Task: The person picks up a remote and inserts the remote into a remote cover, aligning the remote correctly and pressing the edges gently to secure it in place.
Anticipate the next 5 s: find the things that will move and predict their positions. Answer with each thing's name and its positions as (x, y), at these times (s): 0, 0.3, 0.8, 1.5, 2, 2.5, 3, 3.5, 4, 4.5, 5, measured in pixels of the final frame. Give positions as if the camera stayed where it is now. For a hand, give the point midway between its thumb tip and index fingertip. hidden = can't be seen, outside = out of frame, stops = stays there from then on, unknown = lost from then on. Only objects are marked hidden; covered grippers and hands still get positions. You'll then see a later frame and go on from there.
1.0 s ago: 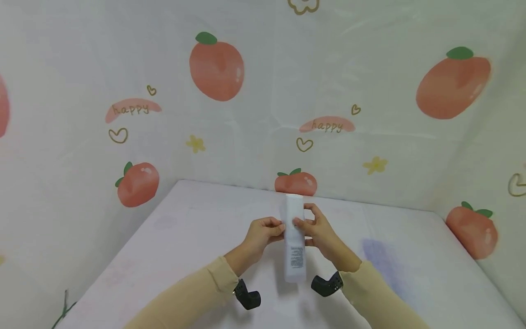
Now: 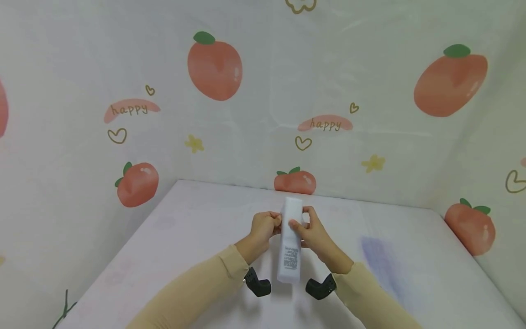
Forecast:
white remote in clear cover: (291, 239) (289, 238) (297, 235) (293, 234) (288, 230) (287, 234) (289, 232) (287, 234) (286, 226) (287, 226) (291, 225)
left hand: (282, 219) (280, 217) (281, 208) (291, 217) (286, 213) (288, 215) (287, 212) (288, 216) (285, 207) (274, 199) (282, 221)

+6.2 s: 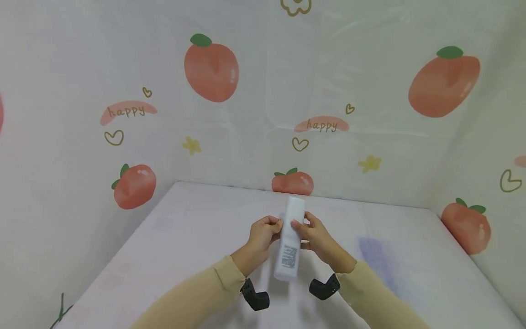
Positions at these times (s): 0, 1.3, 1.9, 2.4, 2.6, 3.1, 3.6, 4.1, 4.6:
white remote in clear cover: (291, 238) (294, 225) (287, 230) (283, 229) (282, 231) (285, 230) (290, 232) (289, 238) (281, 226)
left hand: (280, 224) (282, 205) (286, 213) (281, 211) (281, 213) (286, 213) (290, 215) (290, 221) (280, 208)
right hand: (290, 219) (293, 205) (291, 206) (290, 218) (289, 220) (295, 220) (297, 216) (297, 215) (291, 208)

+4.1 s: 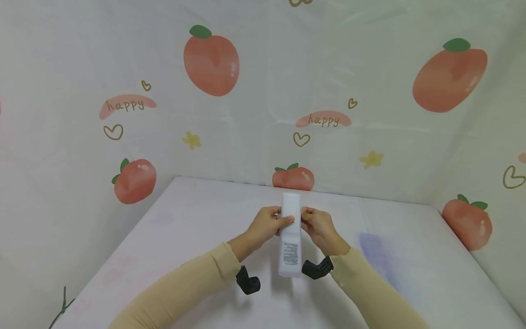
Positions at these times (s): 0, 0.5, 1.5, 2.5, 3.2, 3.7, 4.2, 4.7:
white remote in clear cover: (290, 234) (282, 222) (293, 223) (291, 225) (290, 226) (295, 223) (290, 224) (288, 223)
left hand: (291, 218) (281, 204) (282, 218) (281, 210) (280, 210) (281, 202) (285, 206) (285, 205)

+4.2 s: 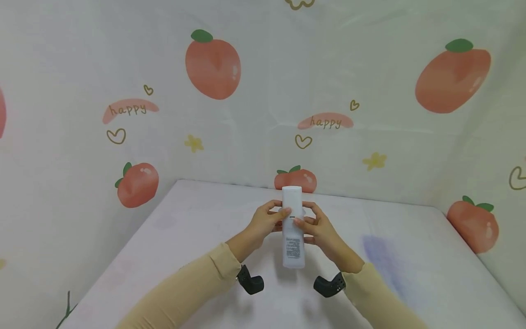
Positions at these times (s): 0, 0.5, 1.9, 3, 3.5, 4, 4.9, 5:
left hand: (287, 208) (287, 207) (289, 210) (287, 209) (285, 208) (284, 222) stops

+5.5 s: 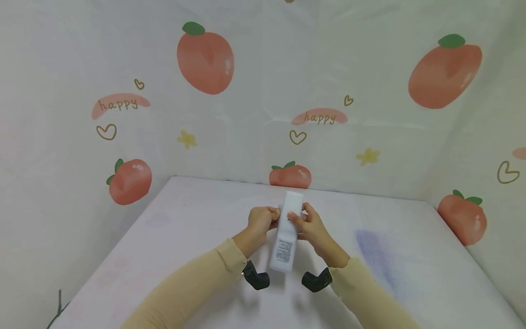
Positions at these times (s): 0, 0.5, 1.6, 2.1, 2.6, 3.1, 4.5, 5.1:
white remote in clear cover: (288, 230) (288, 224) (286, 238) (287, 240) (286, 239) (287, 243) (294, 235) (292, 235)
left hand: (280, 214) (280, 211) (284, 213) (285, 214) (285, 214) (288, 220) (289, 217) (284, 205)
right hand: (289, 214) (290, 209) (291, 217) (293, 220) (296, 208) (302, 201) (295, 201) (296, 201)

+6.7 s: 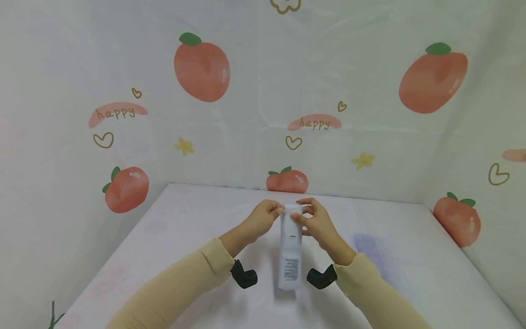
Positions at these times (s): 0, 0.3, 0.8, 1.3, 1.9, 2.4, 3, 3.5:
white remote in clear cover: (291, 246) (296, 243) (286, 239) (291, 238) (292, 229) (293, 216) (287, 224) (287, 242)
left hand: (282, 215) (283, 219) (284, 208) (286, 217) (285, 218) (283, 215) (280, 217) (279, 235)
right hand: (293, 209) (295, 208) (291, 208) (296, 205) (295, 211) (294, 209) (291, 220) (291, 235)

